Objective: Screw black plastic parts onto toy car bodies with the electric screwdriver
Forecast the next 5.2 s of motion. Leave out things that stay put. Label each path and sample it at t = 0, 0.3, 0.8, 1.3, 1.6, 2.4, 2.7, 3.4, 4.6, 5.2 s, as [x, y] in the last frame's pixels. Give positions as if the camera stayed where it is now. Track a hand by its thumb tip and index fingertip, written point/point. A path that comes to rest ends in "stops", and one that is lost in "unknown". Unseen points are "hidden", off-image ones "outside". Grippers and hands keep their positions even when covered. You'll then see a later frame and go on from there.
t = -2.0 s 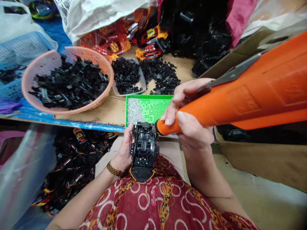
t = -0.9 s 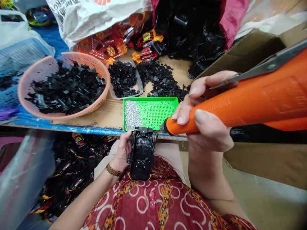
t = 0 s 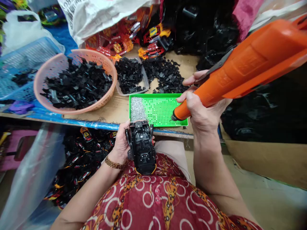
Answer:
orange electric screwdriver: [235, 75] [189, 23] stops
yellow and red toy car: [142, 147] [139, 142] [144, 132] [145, 144] [125, 148] [128, 144] [125, 140] [120, 139] [121, 143] [121, 144]
left hand: [133, 119]/[147, 124] [123, 117]/[137, 118] [127, 119]/[136, 115] [139, 127]/[139, 121] [126, 125]/[125, 126] [130, 122]/[129, 125] [124, 119]/[126, 122] [119, 119]/[123, 121] [118, 123]/[121, 127] [119, 123]/[121, 127]
right hand: [184, 91]/[193, 78] [214, 96]/[258, 70] [148, 137]/[145, 130] [152, 134]/[147, 127] [159, 130]/[158, 124] [146, 91]/[144, 91] [141, 86]/[138, 87] [138, 86]/[134, 85] [109, 91]/[105, 93] [107, 97]/[103, 100]

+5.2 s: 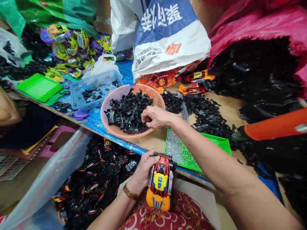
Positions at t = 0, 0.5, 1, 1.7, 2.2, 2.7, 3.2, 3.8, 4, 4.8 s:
yellow and red toy car: [161, 182] [160, 183] [159, 183] [162, 184] [178, 195] [182, 200] [185, 206] [184, 208] [184, 212] [180, 211]
black plastic spoiler: hidden hidden [141, 119] [167, 155] [178, 166] [185, 174] [189, 179] [188, 182] [188, 184] [181, 182]
left hand: [162, 158]/[159, 160] [161, 158]/[157, 159] [158, 157]/[156, 158] [162, 160]/[160, 158] [177, 172]/[174, 167] [185, 178]/[178, 172] [186, 184]/[182, 182] [184, 187]/[180, 188] [184, 190]/[181, 191] [186, 191]/[175, 186]
right hand: [149, 123]/[145, 125] [143, 121]/[143, 122] [140, 122]/[137, 122] [168, 153]/[175, 157] [183, 166]/[186, 173] [187, 171]/[193, 181] [190, 182]/[198, 188] [189, 191]/[186, 178] [188, 194]/[185, 181] [189, 193]/[186, 184]

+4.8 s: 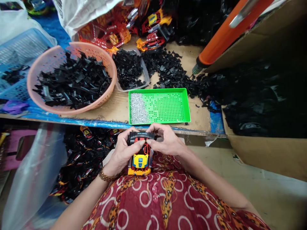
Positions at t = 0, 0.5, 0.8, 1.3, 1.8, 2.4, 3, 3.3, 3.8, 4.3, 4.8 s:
orange electric screwdriver: [230, 29] [230, 29] [230, 29] [230, 29] outside [291, 13] hidden outside [237, 36] [218, 50] [217, 52]
yellow and red toy car: [141, 157] [140, 158] [141, 160] [135, 156] [134, 156] [136, 152] [140, 150] [141, 149] [148, 143] stops
black plastic spoiler: [142, 135] [143, 137] [143, 138] [132, 133] [130, 132] [134, 128] [140, 127] [144, 127] [150, 122] stops
left hand: [145, 141]/[138, 141] [145, 142]/[137, 143] [146, 144]/[136, 146] [138, 135]/[132, 137] [135, 134]/[130, 135] [138, 130]/[134, 132] [144, 129]/[140, 131] [148, 129]/[140, 131] [153, 122]/[146, 126] stops
right hand: [147, 141]/[147, 137] [147, 143]/[148, 138] [148, 145]/[151, 140] [222, 102]/[216, 100] outside [211, 58]/[210, 45] unknown

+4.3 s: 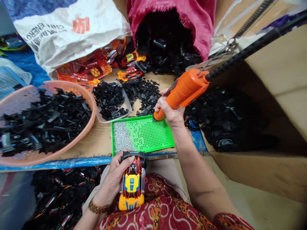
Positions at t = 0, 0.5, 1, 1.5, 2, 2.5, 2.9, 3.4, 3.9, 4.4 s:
orange electric screwdriver: [181, 93] [181, 93] [182, 94] [229, 122] [226, 181] [221, 183] hidden [208, 92] [182, 91] [180, 93]
yellow and red toy car: [132, 182] [132, 182] [132, 186] [135, 185] [137, 190] [137, 194] [136, 192] [136, 180] [135, 176] [135, 176]
black plastic spoiler: [134, 155] [133, 155] [133, 156] [135, 156] [136, 159] [135, 163] [135, 161] [135, 153] stops
left hand: [135, 157]/[130, 158] [135, 157]/[131, 159] [135, 159]/[131, 160] [136, 162]/[131, 161] [136, 165]/[132, 159] [137, 170]/[132, 165] [135, 168]/[131, 164] [135, 157]/[131, 157] [136, 158]/[132, 160] [135, 155]/[131, 160]
right hand: [160, 100]/[163, 94] [155, 100]/[161, 95] [157, 100]/[163, 95] [183, 122]/[189, 105] [170, 188]/[168, 151] [163, 196]/[166, 166] unknown

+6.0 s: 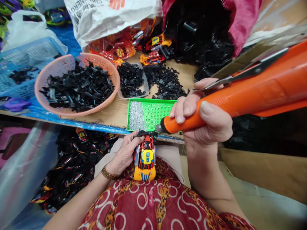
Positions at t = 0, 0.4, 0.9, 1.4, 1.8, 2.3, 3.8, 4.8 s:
orange electric screwdriver: [245, 96] [229, 115] [223, 114] [217, 115] [218, 121] [230, 124] [233, 129] [243, 127]
right hand: [204, 102]/[202, 88] [182, 125]/[184, 129] [175, 129]/[182, 114] [171, 131]/[180, 109] [165, 136]/[179, 116] [192, 129]/[200, 99] [173, 140]/[183, 103] [213, 127]/[222, 109]

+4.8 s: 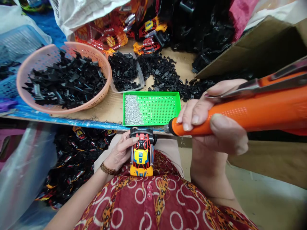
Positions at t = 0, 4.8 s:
orange electric screwdriver: [249, 112] outside
white and blue printed sack: [91, 10] outside
left hand: [139, 139]/[140, 136] [124, 37]/[127, 45]

